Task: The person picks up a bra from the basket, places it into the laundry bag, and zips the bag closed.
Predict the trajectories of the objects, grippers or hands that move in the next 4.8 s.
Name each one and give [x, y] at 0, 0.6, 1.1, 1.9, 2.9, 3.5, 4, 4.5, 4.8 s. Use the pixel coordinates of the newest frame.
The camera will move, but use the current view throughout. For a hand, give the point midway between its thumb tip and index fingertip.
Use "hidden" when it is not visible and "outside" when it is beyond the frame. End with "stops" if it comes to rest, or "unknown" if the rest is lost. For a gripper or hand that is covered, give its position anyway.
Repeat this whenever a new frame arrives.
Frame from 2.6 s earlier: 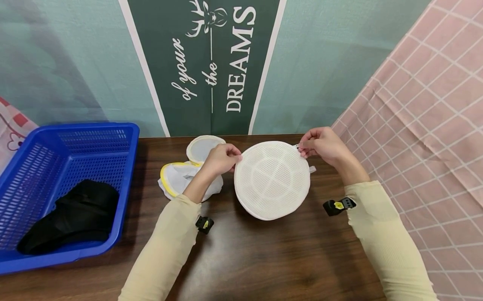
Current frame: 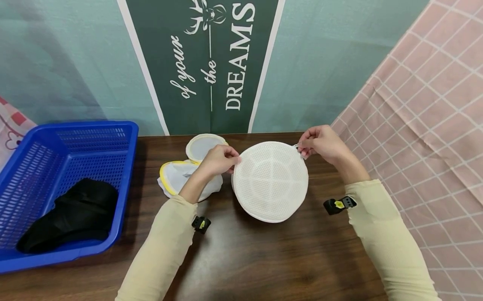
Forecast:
white round mesh laundry bag: [270, 181] [272, 180] [269, 181] [267, 180] [276, 175] [277, 175] stops
left hand: [245, 160] [246, 158] [243, 157] [241, 159] [249, 159] [249, 159] [250, 157] [253, 157] [254, 158]

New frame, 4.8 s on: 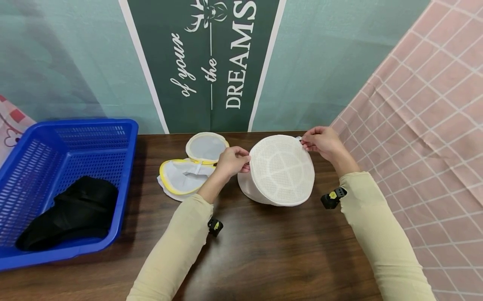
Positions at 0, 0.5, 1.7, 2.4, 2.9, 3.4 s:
left hand: [255, 157] [251, 154] [205, 156] [178, 152] [156, 154] [125, 153]
right hand: [308, 136] [316, 134] [292, 142] [252, 151] [225, 166] [220, 174]

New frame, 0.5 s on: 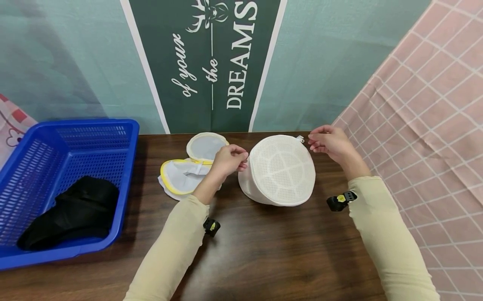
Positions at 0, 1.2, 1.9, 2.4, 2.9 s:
left hand: [251, 154] [206, 156] [179, 152] [157, 154] [126, 153]
right hand: [316, 134] [293, 142] [253, 151] [226, 166] [221, 174]

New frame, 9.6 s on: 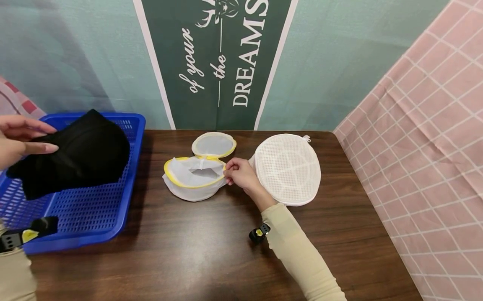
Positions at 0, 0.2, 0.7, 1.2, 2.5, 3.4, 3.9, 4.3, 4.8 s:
yellow-trimmed mesh laundry bag: [197, 172] [197, 172] [197, 173] [197, 177] [201, 188] [203, 185] [206, 180] [207, 181] [208, 184]
black bra: hidden [84, 145] [132, 133] [171, 142] [195, 163] [197, 171] [199, 174] [198, 174] [193, 178]
right hand: [228, 172] [227, 172] [227, 171] [226, 171] [229, 170] [230, 162] [228, 157] [228, 153] [234, 148]

